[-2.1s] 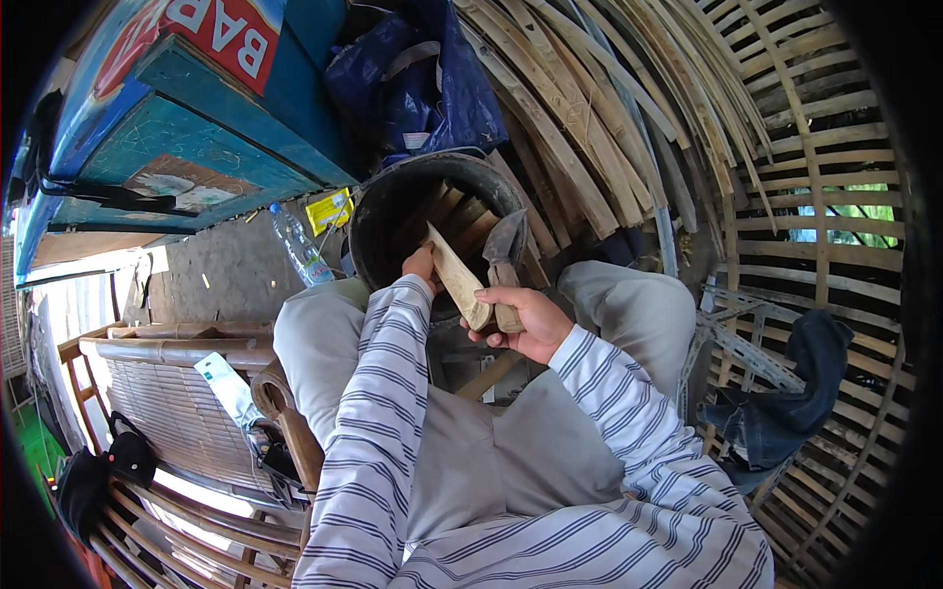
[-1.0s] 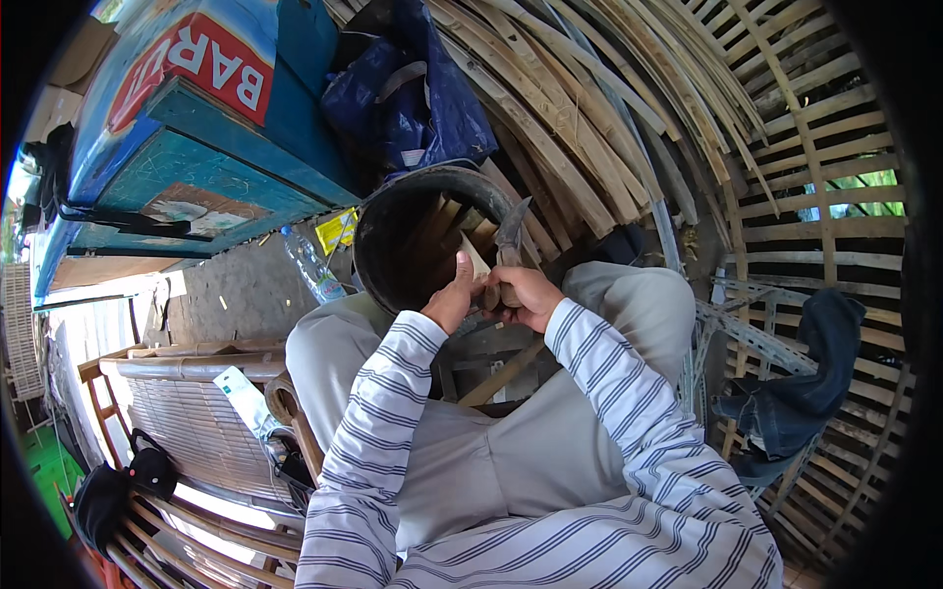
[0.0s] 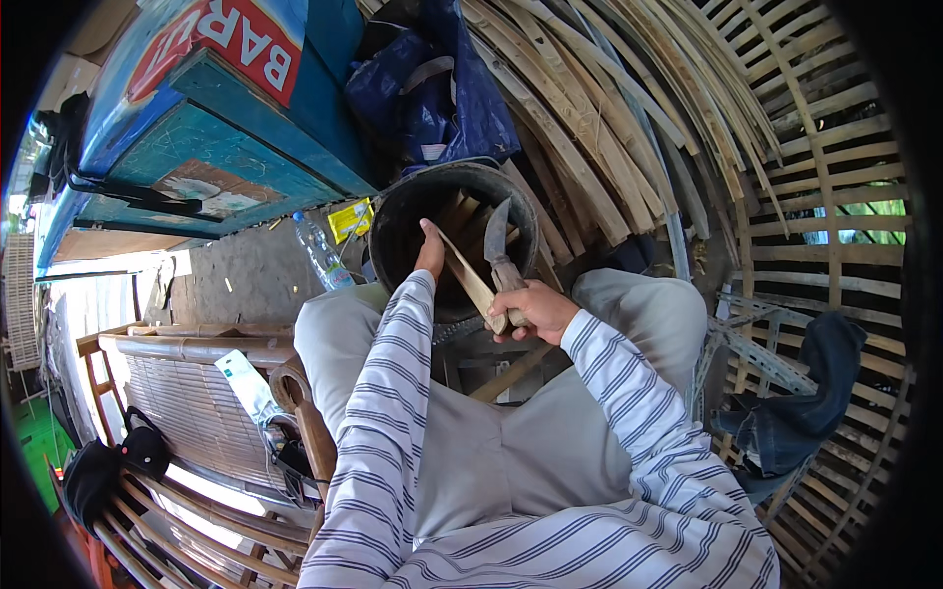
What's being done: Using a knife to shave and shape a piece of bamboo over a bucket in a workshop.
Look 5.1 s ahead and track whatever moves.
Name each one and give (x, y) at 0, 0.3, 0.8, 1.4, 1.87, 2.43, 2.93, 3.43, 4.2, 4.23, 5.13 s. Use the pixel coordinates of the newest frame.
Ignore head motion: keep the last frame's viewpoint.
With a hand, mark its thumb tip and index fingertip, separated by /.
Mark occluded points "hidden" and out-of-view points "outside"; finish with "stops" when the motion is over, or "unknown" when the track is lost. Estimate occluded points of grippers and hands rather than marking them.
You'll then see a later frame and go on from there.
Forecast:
short split bamboo piece: (467, 275) (470, 275) (497, 245) (482, 274) (495, 252) (489, 239) (487, 256) (483, 254) (467, 252) (466, 252) (458, 211)
curved knife with wooden handle: (501, 264) (508, 264) (533, 246) (516, 255) (526, 252) (524, 249) (517, 259) (509, 257) (517, 270) (517, 270) (586, 229)
left hand: (430, 215)/(451, 222) (416, 210)/(444, 216) (476, 242)/(515, 261) (452, 240)/(449, 260) (460, 246)/(447, 240) (493, 275)/(487, 266) (493, 307)/(489, 284) (478, 305)/(474, 297) (482, 257)/(452, 248) (488, 257)/(462, 254) (487, 238)/(445, 224)
right hand: (497, 306)/(493, 310) (501, 312)/(497, 313) (518, 279)/(513, 284) (506, 293)/(498, 299) (504, 288)/(505, 294) (505, 274)/(497, 278) (492, 272)/(486, 279) (481, 271)/(478, 277) (497, 323)/(519, 302) (499, 325)/(521, 302) (545, 263)/(550, 261)

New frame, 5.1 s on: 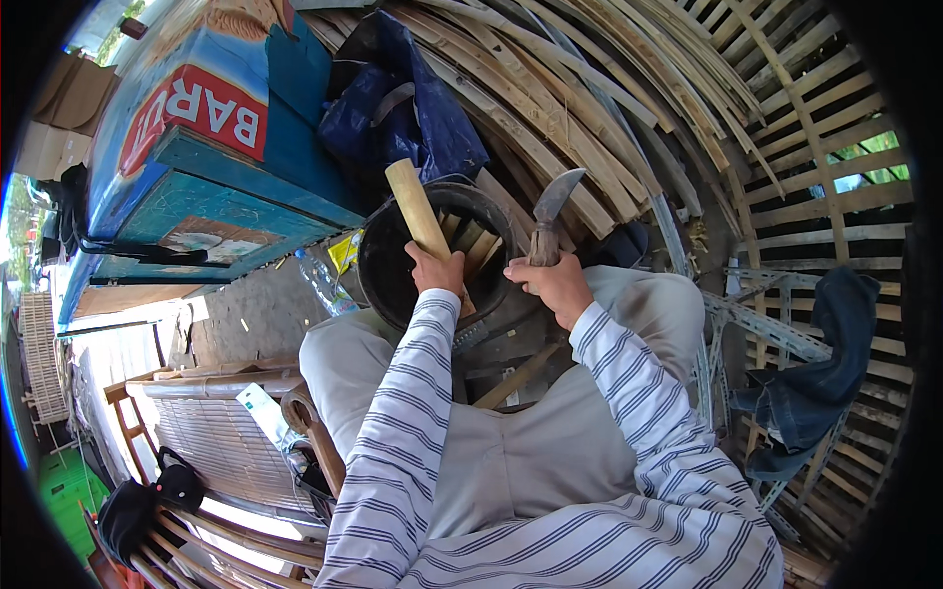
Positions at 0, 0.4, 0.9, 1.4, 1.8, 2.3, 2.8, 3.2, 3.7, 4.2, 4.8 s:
short split bamboo piece: (426, 231) (409, 252) (424, 271) (446, 265) (440, 249) (452, 239) (412, 257) (421, 250) (441, 245) (439, 246) (435, 253)
curved knife with wooden handle: (545, 227) (521, 223) (497, 239) (511, 209) (510, 206) (522, 214) (500, 238) (507, 221) (547, 200) (544, 201) (530, 214)
left hand: (458, 252)/(417, 246) (448, 279)/(439, 250) (461, 320)/(452, 277) (457, 293)/(458, 263) (457, 291)/(449, 252) (465, 293)/(457, 251) (443, 268)/(425, 242) (420, 244)/(422, 236) (373, 239)/(381, 234) (365, 241)/(374, 236) (376, 242)/(357, 242)
right hand: (509, 269)/(516, 265) (494, 261)/(502, 265) (473, 278)/(479, 283) (497, 230)/(507, 244) (498, 228)/(507, 242) (494, 233)/(501, 243) (475, 283)/(499, 266) (484, 270)/(511, 248) (514, 244)/(531, 229) (514, 246)/(531, 231) (495, 258)/(513, 240)

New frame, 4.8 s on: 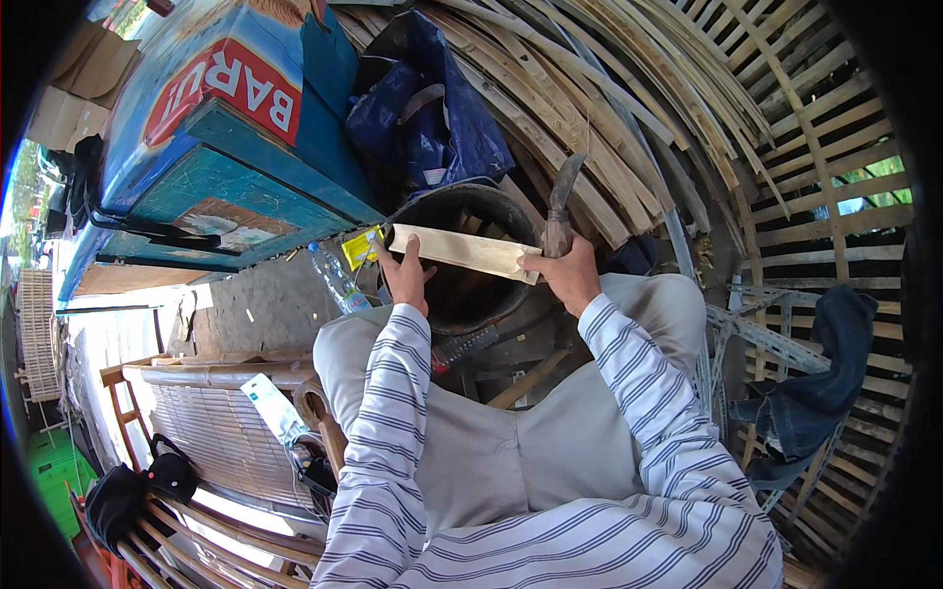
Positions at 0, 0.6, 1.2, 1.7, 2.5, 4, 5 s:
short split bamboo piece: (463, 252) (468, 283) (486, 259) (476, 288) (497, 255) (513, 257) (486, 248)
curved knife with wooden handle: (558, 219) (514, 254) (521, 245) (518, 248) (536, 228) (599, 193) (574, 217)
left hand: (404, 237)/(382, 236) (411, 250)/(433, 265) (456, 254)/(490, 269) (426, 251)/(437, 262) (458, 269)/(446, 258) (481, 300)/(456, 277) (490, 303)/(458, 275)
right hand: (524, 260)/(540, 244) (489, 296)/(511, 273) (501, 285)/(522, 261) (495, 298)/(510, 273) (518, 266)/(538, 243) (565, 235)/(583, 225) (565, 225)/(576, 228)

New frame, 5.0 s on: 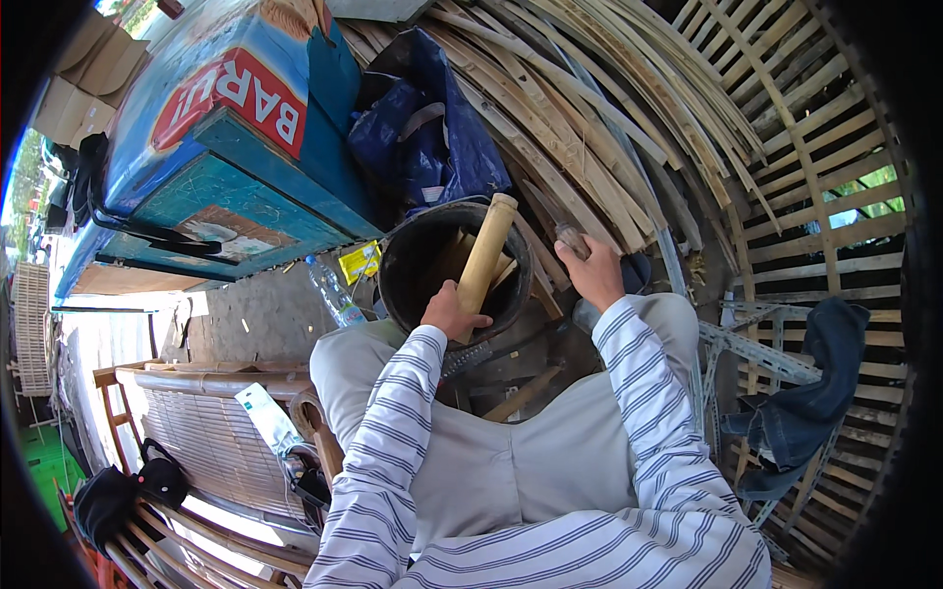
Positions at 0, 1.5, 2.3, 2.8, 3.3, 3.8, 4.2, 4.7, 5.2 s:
short split bamboo piece: (482, 265) (496, 278) (498, 290) (499, 297) (496, 314) (485, 285) (481, 281) (483, 273) (486, 272)
curved knife with wooden handle: (569, 236) (539, 237) (543, 253) (532, 254) (521, 262) (523, 256) (500, 275) (525, 238) (526, 234)
left hand: (485, 320)/(454, 291) (502, 321)/(495, 329) (505, 331)/(494, 341) (499, 311)/(500, 326) (506, 338)/(505, 331) (486, 296)/(492, 301) (479, 295)/(485, 307) stops
right hand: (559, 243)/(570, 247) (540, 253)/(558, 244) (539, 269)/(557, 263) (533, 267)/(552, 264) (525, 279)/(543, 270) (524, 273)/(543, 268) (506, 283)/(523, 271) (523, 253)/(542, 254) (526, 246)/(544, 248)

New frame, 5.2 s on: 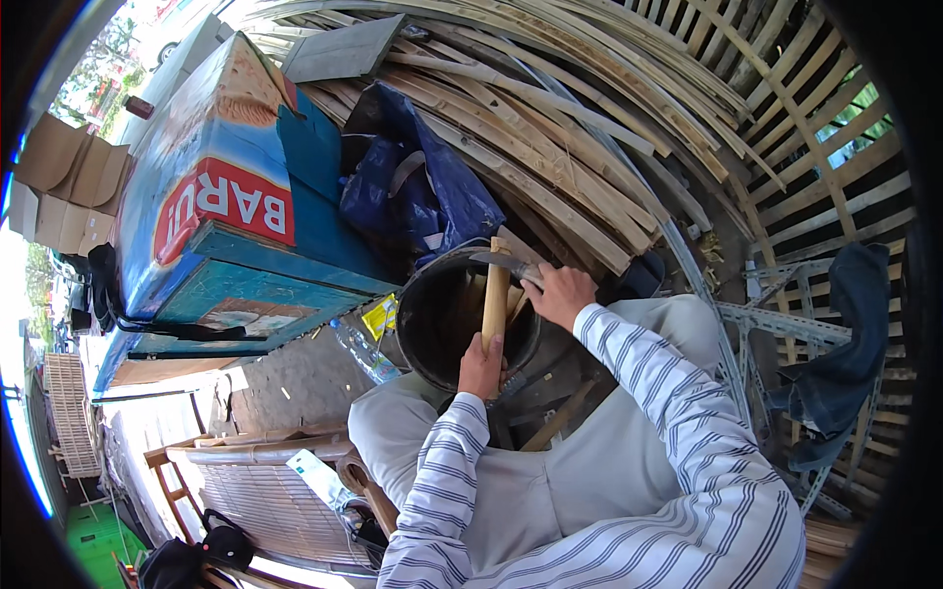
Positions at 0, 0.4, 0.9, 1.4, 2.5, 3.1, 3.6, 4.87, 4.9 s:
curved knife with wooden handle: (523, 269) (498, 305) (511, 280) (513, 276) (509, 287) (499, 299) (506, 294) (501, 321) (507, 315)
right hand: (525, 282)/(544, 278) (506, 318)/(525, 308) (514, 296)/(533, 290) (518, 292)/(535, 284) (514, 302)/(533, 296) (508, 315)/(523, 298) (522, 307)/(519, 278) (517, 333)/(522, 307) (520, 331)/(527, 306)

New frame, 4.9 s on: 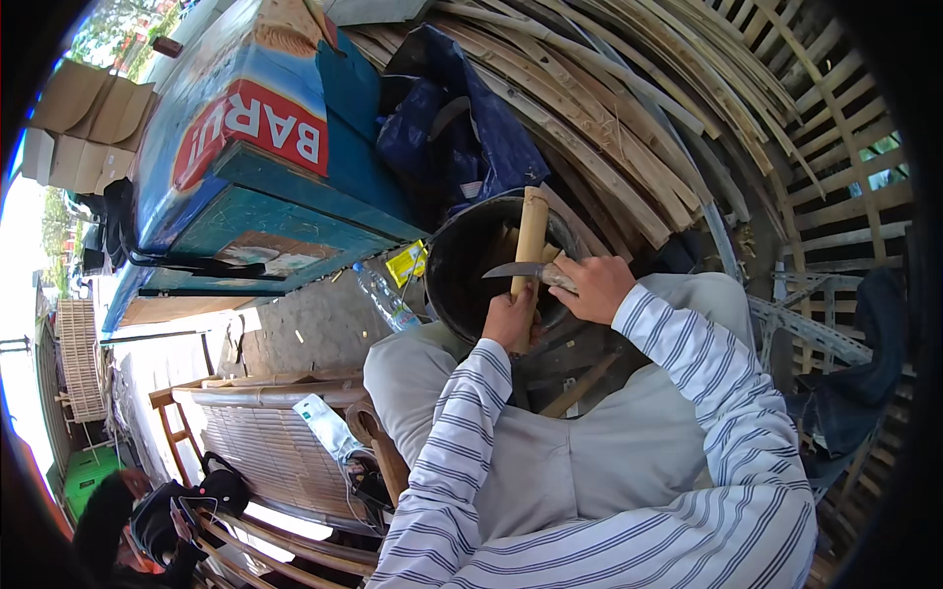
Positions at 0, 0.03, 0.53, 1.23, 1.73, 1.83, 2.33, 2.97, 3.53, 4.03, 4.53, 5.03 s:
short split bamboo piece: (526, 269) (527, 269) (530, 265) (526, 266) (530, 265) (527, 265) (531, 262) (531, 259) (532, 260) (526, 271) (517, 262) (484, 250)
curved knife with wooden handle: (544, 272) (551, 268) (570, 226) (542, 264) (569, 219) (547, 249) (570, 214) (563, 216) (574, 221) (538, 255) (573, 215) (576, 208)
left hand: (532, 282)/(536, 303) (532, 282)/(536, 304) (537, 280)/(538, 301) (535, 286)/(534, 306) (537, 282)/(536, 305) (535, 284)/(534, 307) (538, 286)/(536, 308) (538, 284)/(535, 305) (540, 282)/(536, 308) (536, 289)/(534, 311) (526, 308)/(516, 272) (468, 280)/(456, 257)
right hand: (559, 287)/(567, 262) (563, 286)/(572, 262) (581, 241)/(597, 229) (559, 270)/(569, 251) (574, 234)/(591, 224) (556, 268)/(570, 252) (574, 233)/(591, 224) (566, 240)/(581, 225) (580, 237)/(598, 228) (549, 273)/(564, 256) (579, 228)/(596, 231) (584, 214)/(597, 207)

